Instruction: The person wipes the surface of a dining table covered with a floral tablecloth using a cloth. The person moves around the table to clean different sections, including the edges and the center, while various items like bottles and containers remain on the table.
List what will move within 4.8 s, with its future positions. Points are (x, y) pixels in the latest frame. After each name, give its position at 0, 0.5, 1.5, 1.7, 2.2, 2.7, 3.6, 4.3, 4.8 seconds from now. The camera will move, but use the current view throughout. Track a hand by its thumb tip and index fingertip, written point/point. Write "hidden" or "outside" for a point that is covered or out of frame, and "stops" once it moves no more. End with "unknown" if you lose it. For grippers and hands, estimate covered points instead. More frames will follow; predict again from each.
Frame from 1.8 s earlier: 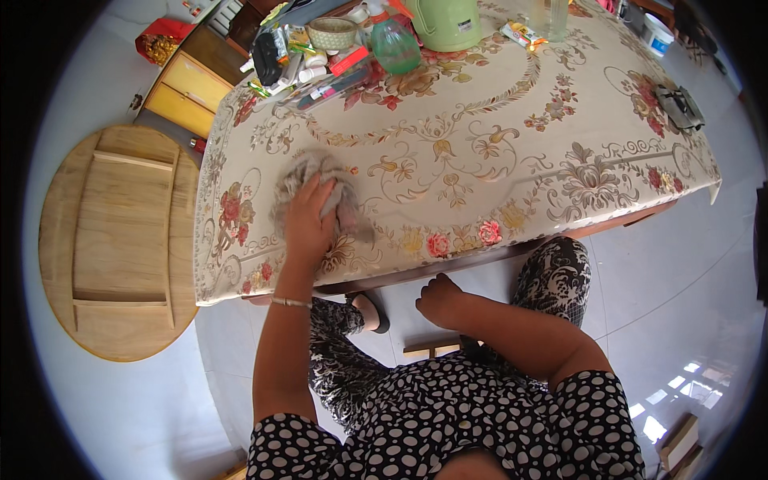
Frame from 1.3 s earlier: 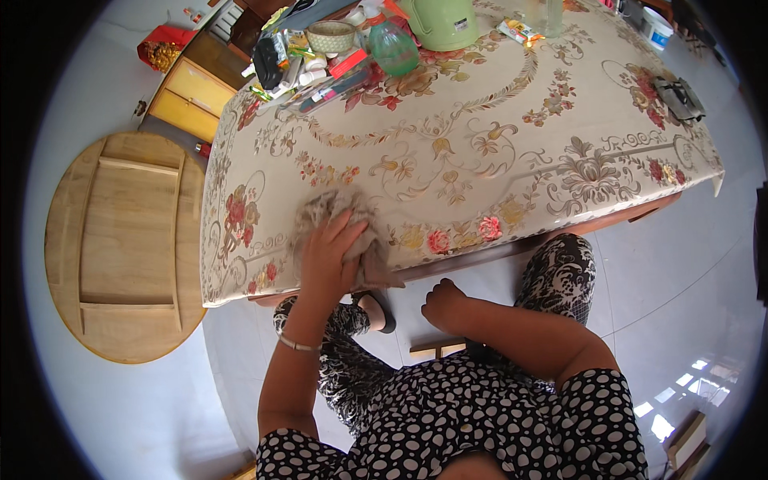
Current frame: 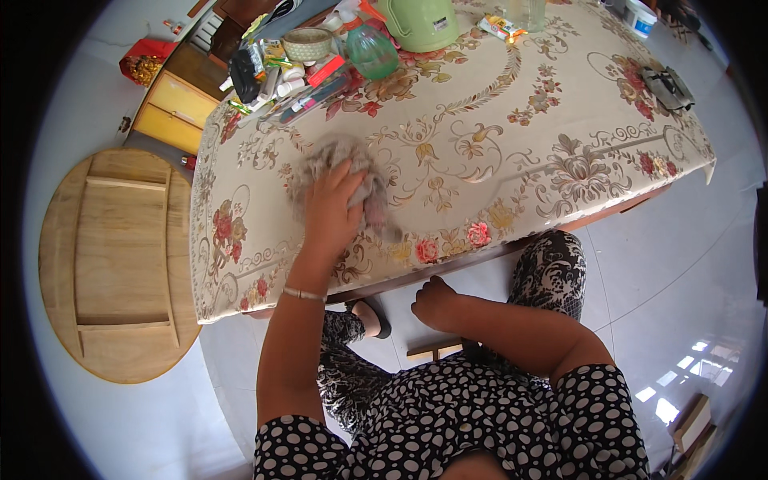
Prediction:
grey wiping cloth: (344, 182) (343, 216) (374, 188) (365, 223) (321, 223) (289, 188) (605, 99) (280, 263) (376, 252)
left hand: (356, 203)/(362, 173) (356, 230)/(360, 197) (394, 212)/(401, 181) (388, 249)/(389, 215) (408, 332)/(423, 322) (438, 306)/(435, 301) (441, 316)/(438, 310) (429, 299)/(427, 291) (432, 302)/(431, 290)
right hand: (432, 315)/(430, 311) (435, 325)/(435, 322) (436, 333)/(434, 321) (406, 374)/(394, 356) (329, 264)/(313, 214) (293, 206)/(286, 183) (587, 110)/(615, 101) (299, 299)/(282, 279) (415, 285)/(388, 263)

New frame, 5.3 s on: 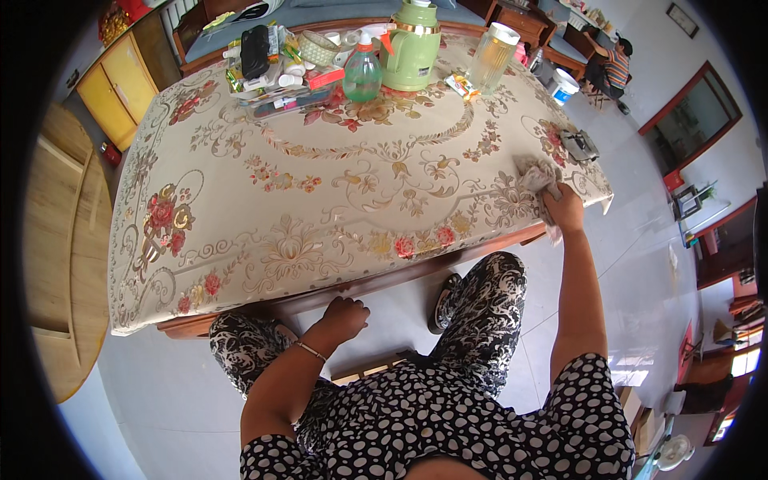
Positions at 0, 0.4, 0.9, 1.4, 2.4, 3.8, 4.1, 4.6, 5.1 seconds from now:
grey wiping cloth: (542, 190) (451, 139) (361, 199) (392, 170) (385, 171) (382, 156) (371, 128) stops
left hand: (363, 327)/(358, 320) (365, 329)/(361, 321) (365, 328)/(363, 321) (369, 333)/(368, 332) stops
right hand: (543, 192)/(552, 182) (434, 164)/(443, 136) (386, 235)/(368, 212) (373, 181)/(374, 173) (361, 174)/(363, 169) (351, 160)/(353, 152) (347, 130)/(351, 120) (355, 132)/(359, 123) (356, 126)/(357, 120)

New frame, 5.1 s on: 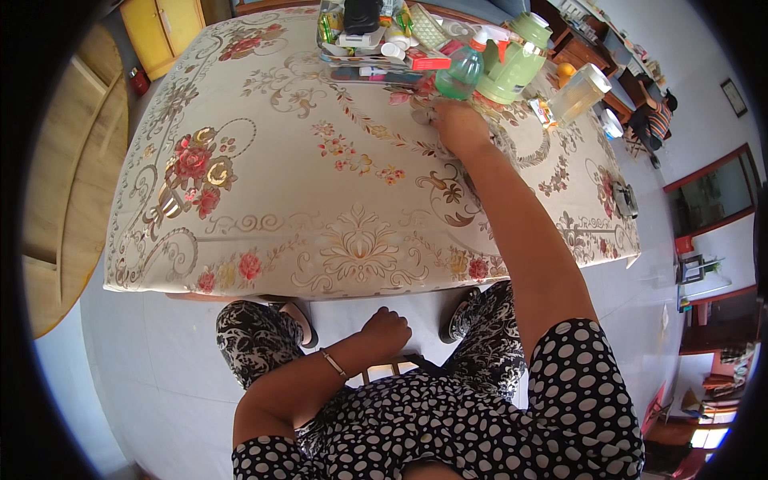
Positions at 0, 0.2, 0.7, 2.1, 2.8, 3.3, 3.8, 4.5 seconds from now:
grey wiping cloth: (456, 127) (466, 149) (461, 136) (477, 143) (475, 156) (479, 159) (482, 157) (510, 209)
right hand: (439, 122)/(441, 115) (431, 145)/(432, 136) (424, 131)/(425, 126) (429, 129)/(430, 122) (424, 144)/(429, 134) (431, 145)/(437, 136) (429, 144)/(437, 138) (477, 207)/(479, 199)

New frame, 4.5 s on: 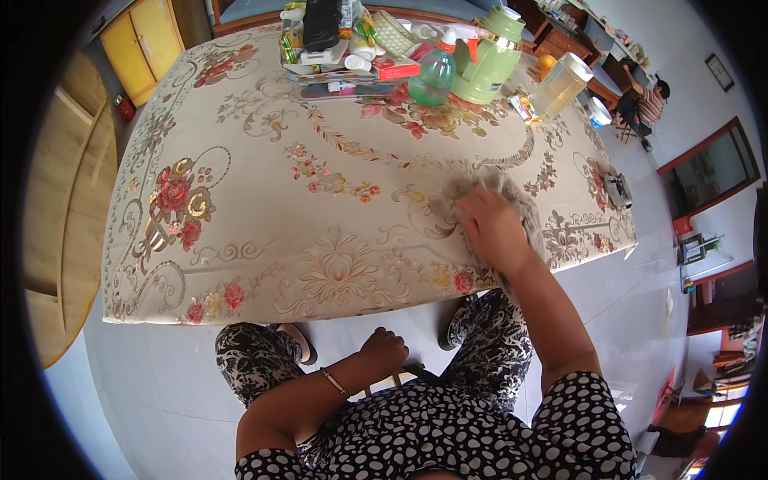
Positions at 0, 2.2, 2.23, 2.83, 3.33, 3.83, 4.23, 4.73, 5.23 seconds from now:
grey wiping cloth: (497, 216) (456, 171) (456, 170) (454, 176) (464, 193) (502, 221) (492, 165) (493, 192) (489, 182)
left hand: (396, 358)/(392, 355) (391, 349)/(388, 347) (390, 349)/(387, 346) (390, 347)/(388, 346) (389, 339)/(387, 337) (389, 356)/(388, 347) (388, 357)/(386, 348) (389, 355)/(387, 345) (391, 356)/(390, 353)
right hand: (462, 217)/(464, 208) (396, 150)/(405, 141) (396, 153)/(404, 143) (395, 160)/(403, 149) (405, 186)/(413, 180) (466, 222)/(472, 216) (456, 150)/(463, 141) (452, 200)/(460, 193) (443, 166)/(452, 157)

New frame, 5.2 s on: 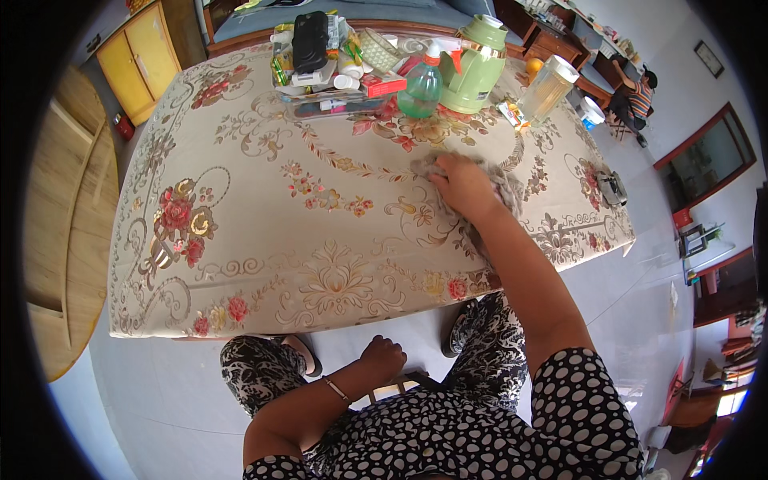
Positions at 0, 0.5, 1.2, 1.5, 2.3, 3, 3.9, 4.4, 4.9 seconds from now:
grey wiping cloth: (478, 188) (479, 190) (462, 172) (474, 199) (475, 196) (483, 204) (486, 196) (499, 181) (489, 152)
right hand: (432, 176)/(441, 167) (435, 182)/(441, 172) (421, 154)/(425, 144) (430, 189)/(436, 179) (436, 186)/(442, 177) (442, 201)/(448, 193) (447, 185)/(453, 180) (463, 164)/(470, 158) (459, 144)/(466, 134)

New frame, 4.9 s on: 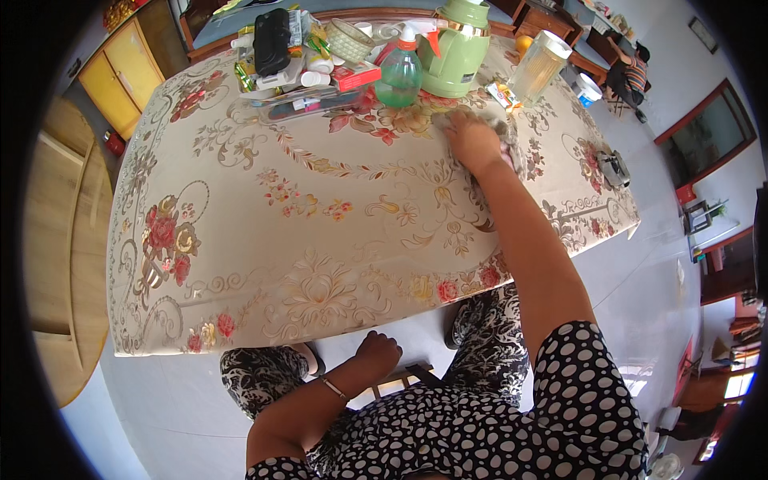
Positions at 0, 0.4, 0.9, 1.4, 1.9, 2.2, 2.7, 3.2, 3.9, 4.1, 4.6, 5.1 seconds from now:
grey wiping cloth: (480, 138) (488, 212) (469, 177) (468, 171) (467, 178) (469, 182) (468, 164) (465, 165) (462, 168) (462, 169) (465, 166) (475, 220)
right hand: (447, 131)/(454, 120) (443, 229)/(450, 221) (417, 163)/(423, 151) (420, 171)/(426, 161) (424, 168)/(431, 158) (419, 172)/(424, 161) (418, 156)/(427, 147) (419, 157)/(428, 149) (410, 157)/(419, 149) (407, 161)/(416, 152) (409, 154)/(419, 147) (425, 224)/(433, 216)

